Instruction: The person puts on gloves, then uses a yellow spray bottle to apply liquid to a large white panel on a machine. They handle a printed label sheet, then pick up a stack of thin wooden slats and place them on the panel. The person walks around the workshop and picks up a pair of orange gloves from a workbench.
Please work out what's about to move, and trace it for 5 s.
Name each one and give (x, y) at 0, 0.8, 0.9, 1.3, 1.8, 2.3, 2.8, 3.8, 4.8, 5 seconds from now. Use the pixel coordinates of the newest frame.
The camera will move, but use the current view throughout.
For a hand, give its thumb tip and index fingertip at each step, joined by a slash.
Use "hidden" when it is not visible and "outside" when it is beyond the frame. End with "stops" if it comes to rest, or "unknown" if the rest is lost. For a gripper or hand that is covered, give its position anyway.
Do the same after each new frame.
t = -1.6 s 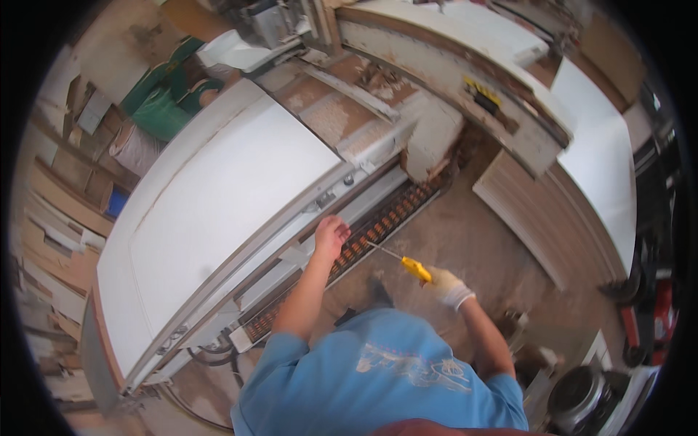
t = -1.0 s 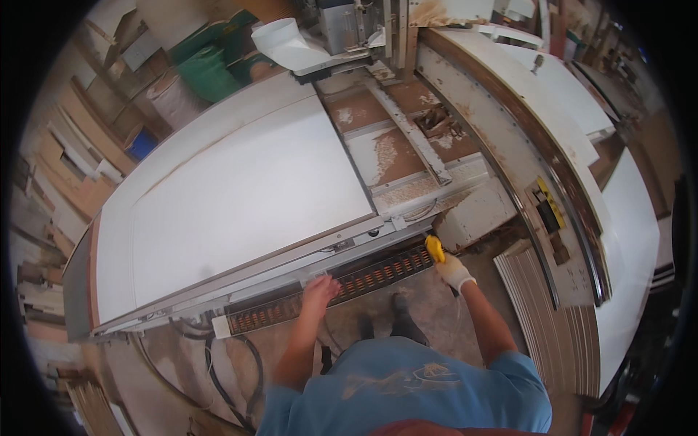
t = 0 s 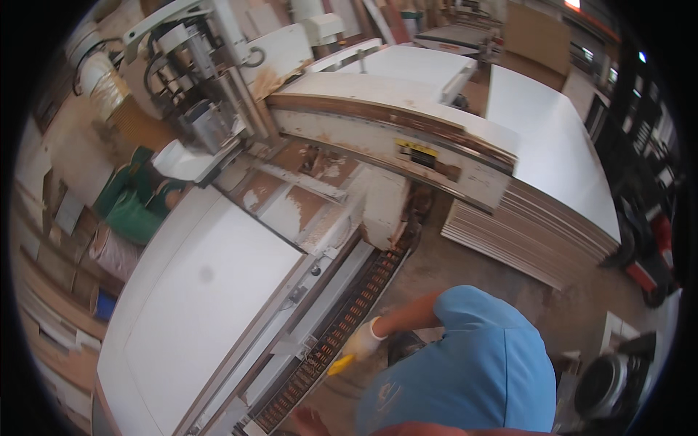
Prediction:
yellow air blow gun with hose: (341, 364) (403, 283) (416, 331) (534, 201) (522, 148) (527, 155) (539, 143) (601, 195) (494, 246) (441, 264)
left hand: (291, 411)/(294, 406) (345, 422)/(356, 420) (347, 403)/(359, 404) (392, 337)/(391, 341) (382, 333)/(379, 336) (402, 309)/(405, 301) (332, 389)/(335, 390) (352, 309)/(352, 312) (499, 324)/(500, 324) (584, 407)/(585, 408)
right hand: (357, 355)/(351, 353) (423, 294)/(422, 292) (438, 328)/(438, 328) (527, 215)/(524, 217) (526, 162)/(527, 166) (529, 165)/(528, 166) (542, 157)/(542, 156) (595, 202)/(593, 206) (506, 249)/(507, 251) (454, 276)/(454, 279)

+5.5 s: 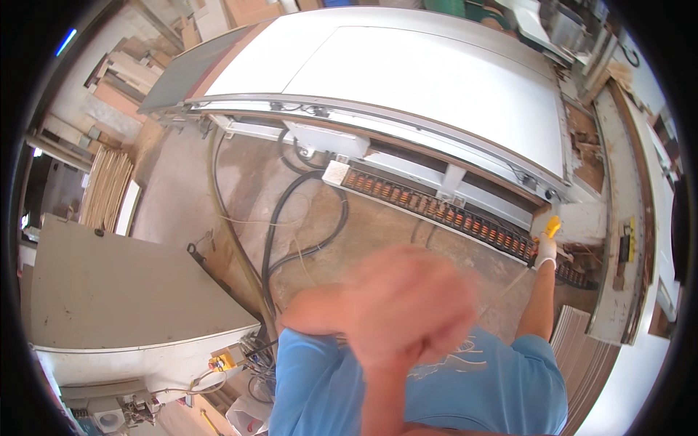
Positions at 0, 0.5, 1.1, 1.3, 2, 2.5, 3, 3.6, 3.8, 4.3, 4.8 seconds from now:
yellow air blow gun with hose: (552, 227) (473, 120) (360, 100) (389, 116) (424, 218) (474, 210) (447, 236) (400, 233) (390, 263) (384, 285) (461, 341)
left hand: (443, 322)/(456, 313) (247, 165)/(238, 175) (162, 152)/(153, 155) (158, 188)/(131, 194) (166, 183)/(150, 170) (203, 250)/(166, 248) (190, 381)/(176, 356) (110, 435)/outside unknown
right hand: (542, 231)/(538, 235) (466, 128)/(466, 133) (359, 111)/(361, 114) (385, 128)/(387, 131) (419, 233)/(419, 237) (463, 223)/(473, 224) (442, 250)/(448, 245) (398, 254)/(405, 244) (390, 284)/(394, 274) (385, 310)/(386, 304) (442, 361)/(443, 359)

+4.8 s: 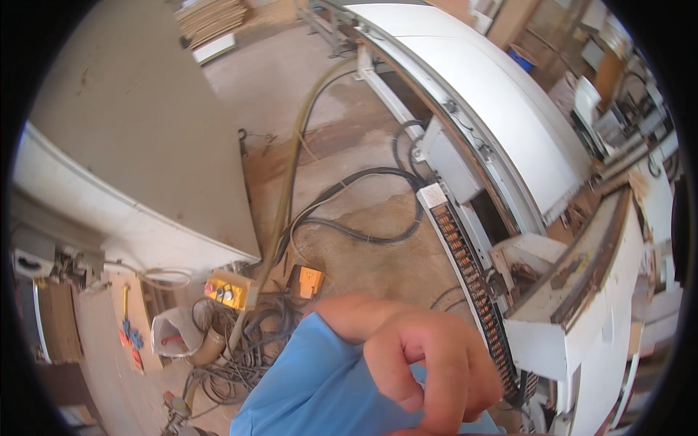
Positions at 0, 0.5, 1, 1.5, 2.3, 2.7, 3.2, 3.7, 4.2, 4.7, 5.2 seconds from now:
yellow air blow gun with hose: (479, 342) (482, 395) (537, 378) (539, 336) (541, 326) (534, 326) (539, 333) (533, 321) (530, 282) (516, 250) (515, 244)
left hand: (413, 420)/(406, 435) (476, 387)/(481, 384) (507, 377)/(515, 372) (600, 381)/(589, 392) (608, 375)/(602, 381) (585, 335)/(579, 343) (560, 313)/(557, 320) (567, 333)/(581, 330) (571, 303)/(585, 298) (584, 295)/(603, 289) (584, 284)/(595, 278)
right hand: (450, 355)/(450, 355) (471, 398)/(471, 398) (527, 379)/(527, 380) (533, 344)/(530, 345) (535, 330)/(532, 330) (528, 334)/(527, 332) (532, 336)/(530, 336) (527, 318)/(523, 319) (526, 280)/(524, 279) (513, 247)/(513, 245) (513, 241)/(512, 240)

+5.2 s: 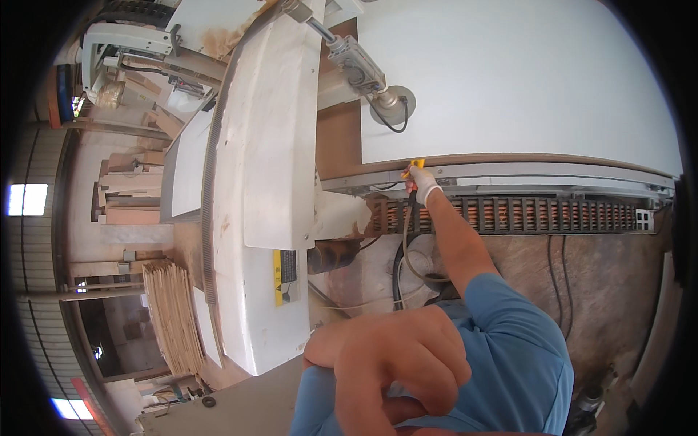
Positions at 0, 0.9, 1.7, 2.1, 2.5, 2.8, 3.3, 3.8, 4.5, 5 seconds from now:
yellow air blow gun with hose: (417, 165) (444, 182) (401, 174) (424, 172) (536, 180) (428, 172) (380, 172) (385, 181) (374, 204) (374, 173)
left hand: (446, 416)/outside (352, 392)/(340, 385) unknown
right hand: (411, 166)/(408, 168) (450, 195)/(449, 199) (394, 174)/(392, 177) (423, 185)/(424, 190) (527, 195)/(525, 199) (417, 182)/(415, 183) (370, 178)/(368, 178) (379, 191)/(377, 193) (371, 215)/(372, 218) (378, 190)/(380, 195)

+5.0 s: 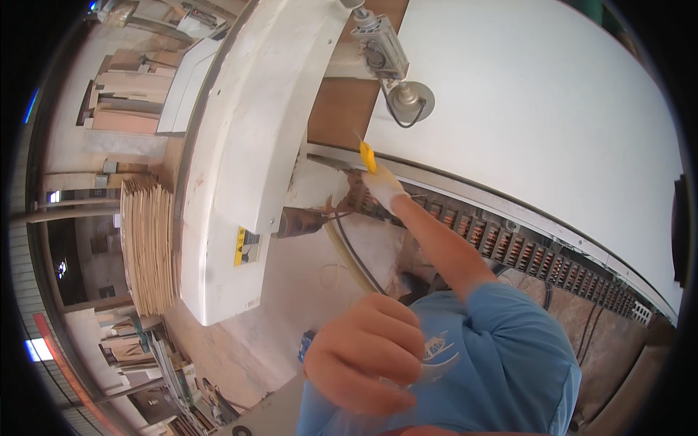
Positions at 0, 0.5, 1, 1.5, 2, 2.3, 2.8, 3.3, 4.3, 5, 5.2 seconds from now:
yellow air blow gun with hose: (369, 157) (532, 211) (516, 297) (561, 327) (516, 377) (526, 400) (601, 380) (609, 412) hidden hidden hidden
left hand: (421, 401)/(397, 403) outside outside outside (535, 227)/(525, 244) (613, 281)/(609, 280) (635, 247)/(638, 245) unknown
right hand: (367, 177)/(367, 180) (520, 229)/(524, 226) (510, 314)/(519, 311) (550, 341)/(557, 339) (509, 390)/(515, 381) (516, 406)/(520, 400) (592, 393)/(595, 388) (605, 417)/(604, 416) unknown

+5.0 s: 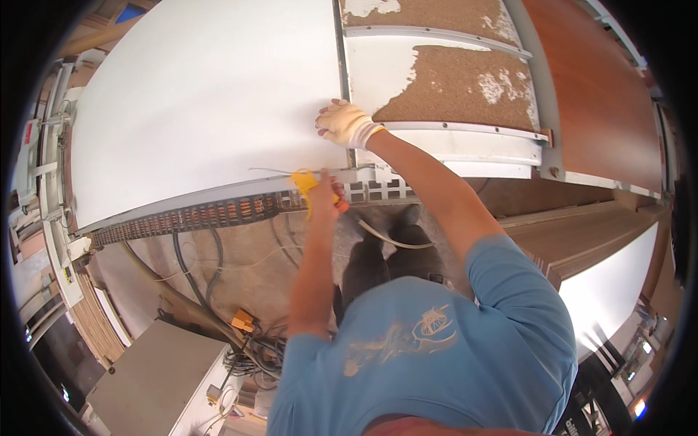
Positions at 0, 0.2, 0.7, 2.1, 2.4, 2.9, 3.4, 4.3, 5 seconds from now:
yellow air blow gun with hose: (306, 183) (314, 175) (310, 191) (304, 185) (306, 183) (290, 244) (184, 297) (127, 285) (103, 295)
large white panel: (207, 109) (218, 94) (252, 58) (266, 44) (248, 56) (179, 84) stops
left hand: (322, 169)/(331, 180) (332, 162)/(341, 174) (324, 175)/(334, 186) (316, 173)/(328, 184) (320, 169)/(331, 184) (297, 224)/(308, 228) (183, 299)/(201, 294) (158, 308)/(160, 307) (125, 322)/(125, 321)
right hand: (324, 135)/(325, 130) (313, 136)/(310, 128) (314, 145)/(319, 137) (318, 117)/(323, 111) (312, 113)/(316, 108) (319, 243)/(307, 226) (190, 300)/(187, 292) (124, 283)/(125, 279) (103, 295)/(105, 293)

